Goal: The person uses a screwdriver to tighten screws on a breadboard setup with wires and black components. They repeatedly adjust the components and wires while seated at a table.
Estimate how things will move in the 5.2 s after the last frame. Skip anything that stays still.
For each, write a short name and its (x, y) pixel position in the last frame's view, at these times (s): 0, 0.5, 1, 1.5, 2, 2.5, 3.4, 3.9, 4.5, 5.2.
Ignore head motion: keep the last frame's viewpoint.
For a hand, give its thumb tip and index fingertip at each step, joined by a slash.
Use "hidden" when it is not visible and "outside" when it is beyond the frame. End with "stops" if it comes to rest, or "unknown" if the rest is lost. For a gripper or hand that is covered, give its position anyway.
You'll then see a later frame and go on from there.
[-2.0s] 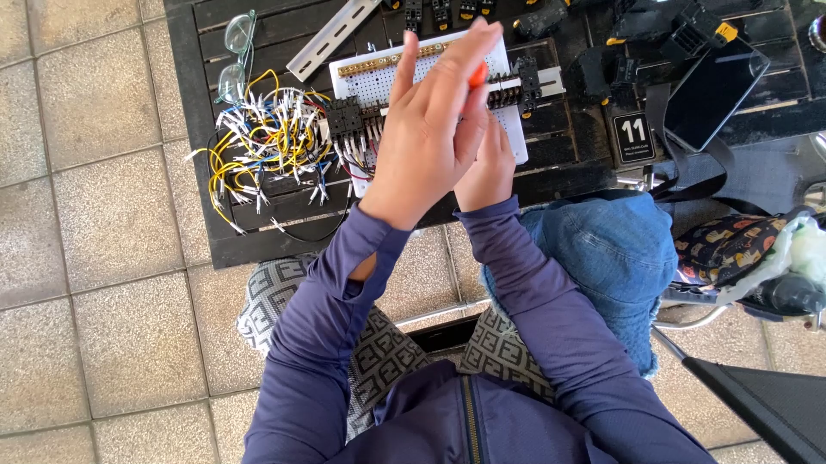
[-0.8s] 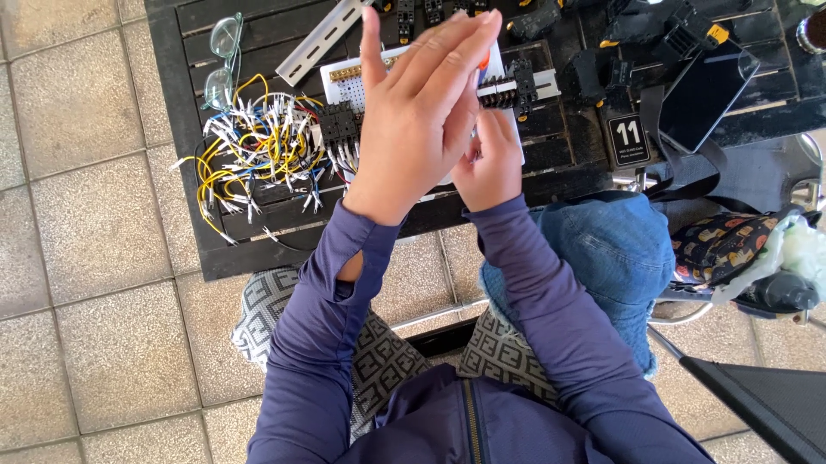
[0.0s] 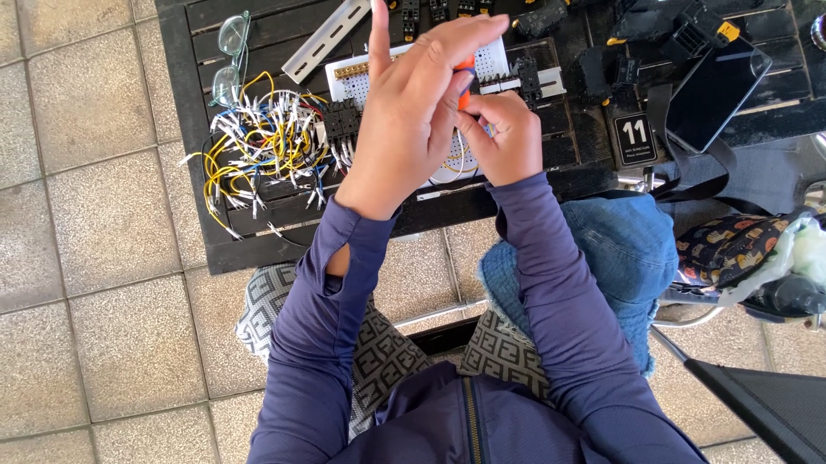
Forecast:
orange and blue screwdriver: (465, 80) (469, 79) outside outside outside outside (319, 91) (393, 68) (409, 70) (421, 79)
yellow wire with white ends: (460, 169) (477, 161) (494, 153) stops
yellow wire with white ends: hidden hidden hidden hidden (295, 140) (251, 142) (437, 155) (436, 149) (436, 147) hidden
left hand: (456, 64)/(492, 26) (480, 80)/(482, 18) outside outside outside outside (326, 82)/(275, 22) (412, 66)/(402, 20) (428, 71)/(422, 25) (434, 76)/(442, 19)
right hand: (457, 111)/(458, 109) (478, 110)/(486, 127) (376, 184)/(366, 154) (313, 161)/(309, 166) (300, 135)/(299, 129) (249, 134)/(248, 138) (442, 145)/(443, 149) stops

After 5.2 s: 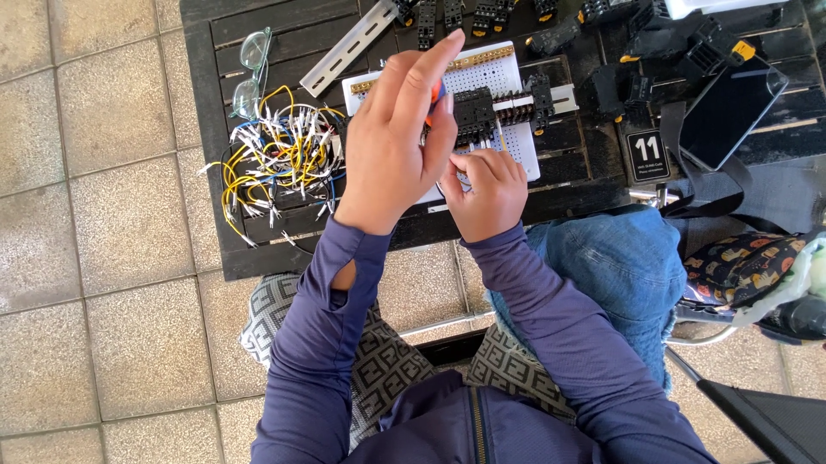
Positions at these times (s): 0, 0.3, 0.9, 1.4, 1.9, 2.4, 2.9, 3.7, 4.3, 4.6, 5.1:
orange and blue screwdriver: (436, 99) (434, 106) (435, 91) (441, 101) (447, 95) (435, 98) (432, 90) (466, 108) (466, 117) (459, 115) (456, 111)
yellow wire with white ends: hidden hidden hidden hidden hidden hidden (483, 169) (481, 171) (463, 182) stops
left hand: (448, 96)/(458, 43) (458, 92)/(457, 41) (439, 100)/(449, 39) (457, 94)/(456, 45) (440, 89)/(455, 52) (440, 89)/(444, 37) (438, 85)/(444, 34) (469, 109)/(488, 67) (496, 122)/(486, 62) (478, 111)/(479, 61) (473, 106)/(476, 58)
right hand: (454, 164)/(454, 166) (453, 160)/(453, 163) (451, 156)/(451, 157) (452, 156)/(451, 158) (451, 154)/(450, 156) (449, 153)/(449, 155) (519, 175)/(518, 174) (512, 138)/(520, 128) (479, 164)/(483, 147) (475, 159)/(489, 149) (474, 158)/(494, 164)

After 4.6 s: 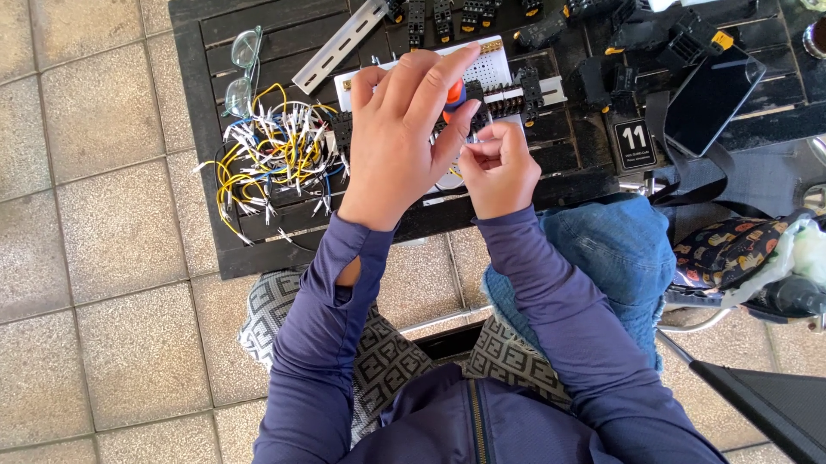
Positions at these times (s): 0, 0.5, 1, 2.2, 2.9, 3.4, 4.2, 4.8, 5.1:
orange and blue screwdriver: (454, 102) (451, 98) (450, 99) (446, 95) (456, 93) (472, 101) (472, 103) (464, 96) (468, 96)
left hand: (472, 98)/(473, 48) (468, 94)/(469, 46) (467, 93)/(467, 48) (463, 92)/(463, 42) (461, 95)/(475, 47) (477, 96)/(490, 63) (465, 101)/(475, 57) (475, 93)/(482, 61) (468, 100)/(481, 56)
right hand: (469, 151)/(482, 140) (468, 149)/(487, 154) (469, 152)/(484, 158) (467, 151)/(470, 154) (473, 152)/(466, 148) stops

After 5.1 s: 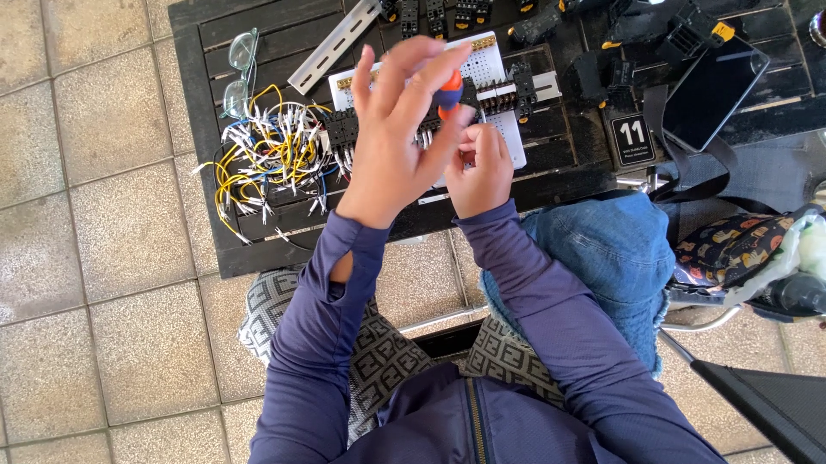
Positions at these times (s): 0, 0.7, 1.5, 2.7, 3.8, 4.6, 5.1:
orange and blue screwdriver: (449, 94) (452, 95) (452, 94) (419, 79) (432, 105) (425, 100) (421, 96)
left hand: (450, 98)/(461, 54) (442, 98)/(465, 51) (454, 97)/(464, 52) (420, 78)/(426, 34) (418, 104)/(453, 79) (439, 91)/(448, 62) (462, 92)/(424, 59)
right hand: (461, 148)/(460, 145) (464, 145)/(456, 154) (462, 143)/(460, 148) (416, 223)/(431, 158) (421, 221)/(433, 159) stops

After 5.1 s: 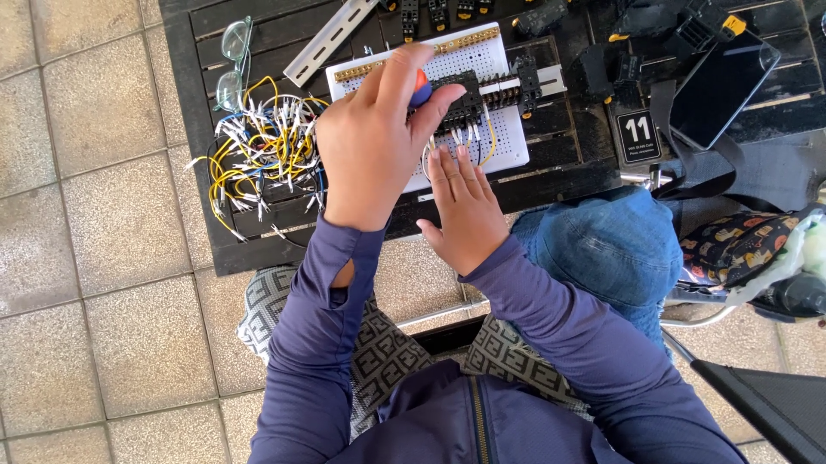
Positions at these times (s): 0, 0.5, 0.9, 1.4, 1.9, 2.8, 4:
orange and blue screwdriver: (419, 92) (420, 101) (416, 103) (343, 112) (206, 177) outside (315, 119)
black wire with white ends: (296, 244) (296, 244) (296, 244) (296, 244) (296, 244) (448, 232) (469, 178)
left hand: (462, 88)/(423, 52) (456, 83)/(420, 59) (468, 84)/(426, 71) (348, 65)/(329, 83) outside outside (266, 77)/(255, 98)
right hand: (421, 220)/(432, 156) (421, 221)/(433, 158) (421, 220)/(432, 156) (420, 222)/(432, 154) (342, 239)/(344, 215) (426, 214)/(427, 226) (452, 163)/(453, 173)

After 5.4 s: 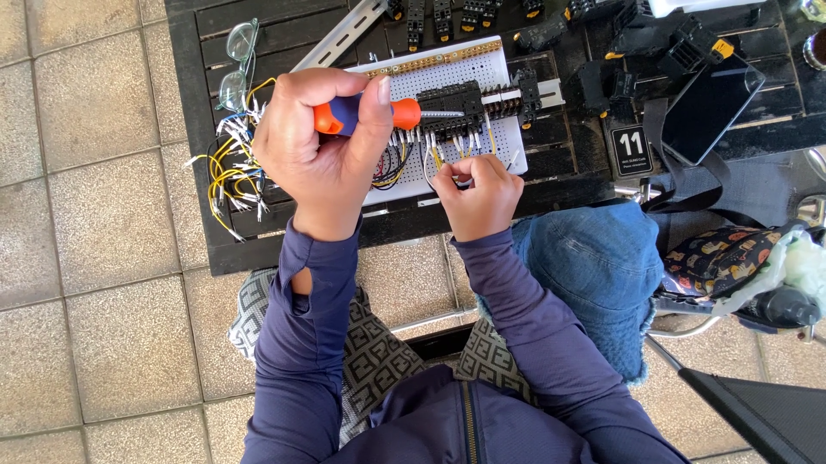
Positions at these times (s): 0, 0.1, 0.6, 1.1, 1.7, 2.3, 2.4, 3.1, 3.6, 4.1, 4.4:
orange and blue screwdriver: (385, 115) (385, 114) (390, 117) (391, 114) (387, 115) (385, 92) (389, 92) (416, 97) (424, 99) (429, 97) (440, 98)
left hand: (383, 82)/(360, 94) (383, 83)/(361, 95) (390, 84)/(366, 97) (392, 81)/(367, 95) (388, 82)/(365, 93) (420, 74)/(393, 61) (423, 74)/(399, 63) (448, 85)/(429, 65) (455, 87)/(437, 70) (454, 95)/(453, 44) (435, 101)/(461, 47)

